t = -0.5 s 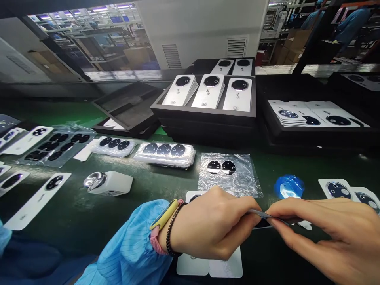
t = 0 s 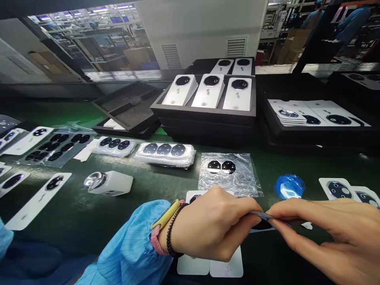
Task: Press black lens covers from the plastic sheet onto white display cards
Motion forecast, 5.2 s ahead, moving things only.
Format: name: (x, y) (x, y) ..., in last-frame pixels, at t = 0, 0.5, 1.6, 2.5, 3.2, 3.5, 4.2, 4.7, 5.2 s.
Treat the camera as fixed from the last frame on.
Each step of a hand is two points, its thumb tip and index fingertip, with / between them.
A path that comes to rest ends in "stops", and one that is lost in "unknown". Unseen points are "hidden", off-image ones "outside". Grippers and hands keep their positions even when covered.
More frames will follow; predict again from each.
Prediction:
black octagonal lens cover: (260, 224) (258, 218) (267, 204) (269, 215) (263, 209) (259, 198) (259, 205) (258, 205) (258, 200)
white phone-shaped display card: (255, 230) (252, 229) (253, 215) (262, 225) (257, 225) (255, 219) (253, 219) (250, 217) (248, 225)
left hand: (255, 216)/(262, 223) (252, 209)/(262, 219) (262, 213)/(272, 194) (247, 220)/(303, 199) (249, 221)/(287, 174) (252, 214)/(266, 155) (251, 217)/(287, 174) (248, 213)/(283, 178) (249, 200)/(267, 190)
right hand: (279, 216)/(272, 228) (274, 208)/(265, 214) (281, 200)/(276, 200) (291, 212)/(281, 216) (286, 205)/(271, 203) (288, 207)/(271, 209) (289, 208)/(272, 215) (292, 207)/(272, 216) (277, 199)/(274, 219)

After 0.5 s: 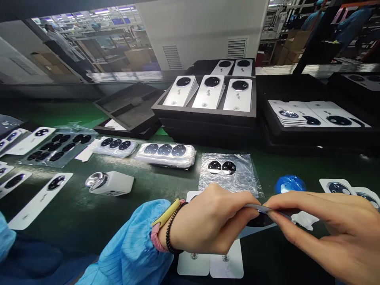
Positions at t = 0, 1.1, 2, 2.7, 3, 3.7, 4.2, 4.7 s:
black octagonal lens cover: (258, 219) (268, 204) (269, 215) (263, 209) (260, 199) (259, 205) (258, 206) (259, 200)
white phone-shaped display card: (252, 229) (253, 215) (263, 226) (257, 226) (255, 220) (253, 219) (251, 217) (249, 225)
left hand: (252, 210)/(263, 219) (263, 213)/(272, 194) (248, 220)/(302, 199) (249, 221)/(287, 175) (252, 215)/(267, 156) (251, 217)/(287, 175) (249, 213)/(283, 178) (250, 200)/(268, 190)
right hand: (274, 208)/(266, 215) (281, 201)/(276, 200) (291, 212)/(281, 217) (286, 205)/(271, 203) (288, 207)/(271, 209) (290, 208)/(272, 215) (292, 207)/(273, 217) (277, 200)/(275, 220)

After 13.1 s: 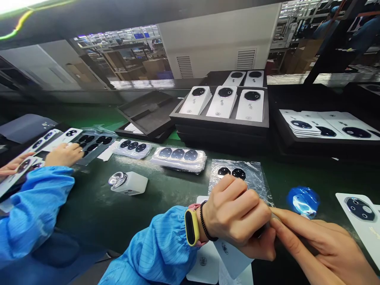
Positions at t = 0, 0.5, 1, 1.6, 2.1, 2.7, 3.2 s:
black octagonal lens cover: (259, 230) (259, 232) (259, 232) (258, 227) (260, 222) (276, 203) (272, 198)
white phone-shaped display card: (239, 245) (240, 246) (241, 246) (241, 243) (245, 242) (260, 237) (260, 231)
left hand: (268, 221)/(254, 221) (264, 226)/(253, 225) (265, 226)/(256, 226) (263, 219)/(253, 221) (282, 239)/(260, 222) (271, 238)/(276, 179) (264, 221)/(277, 180)

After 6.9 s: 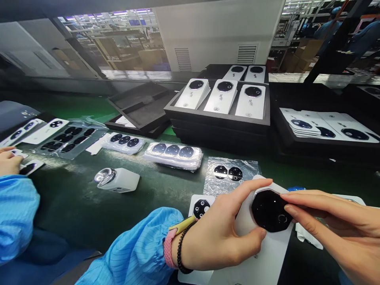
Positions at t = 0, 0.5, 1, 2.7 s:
black octagonal lens cover: (273, 210) (272, 210) (270, 209) (259, 243)
white phone-shaped display card: (259, 253) (259, 252) (257, 249) (251, 255)
left hand: (265, 232)/(274, 182) (265, 232)/(274, 182) (262, 228)/(273, 182) (247, 257)/(257, 232)

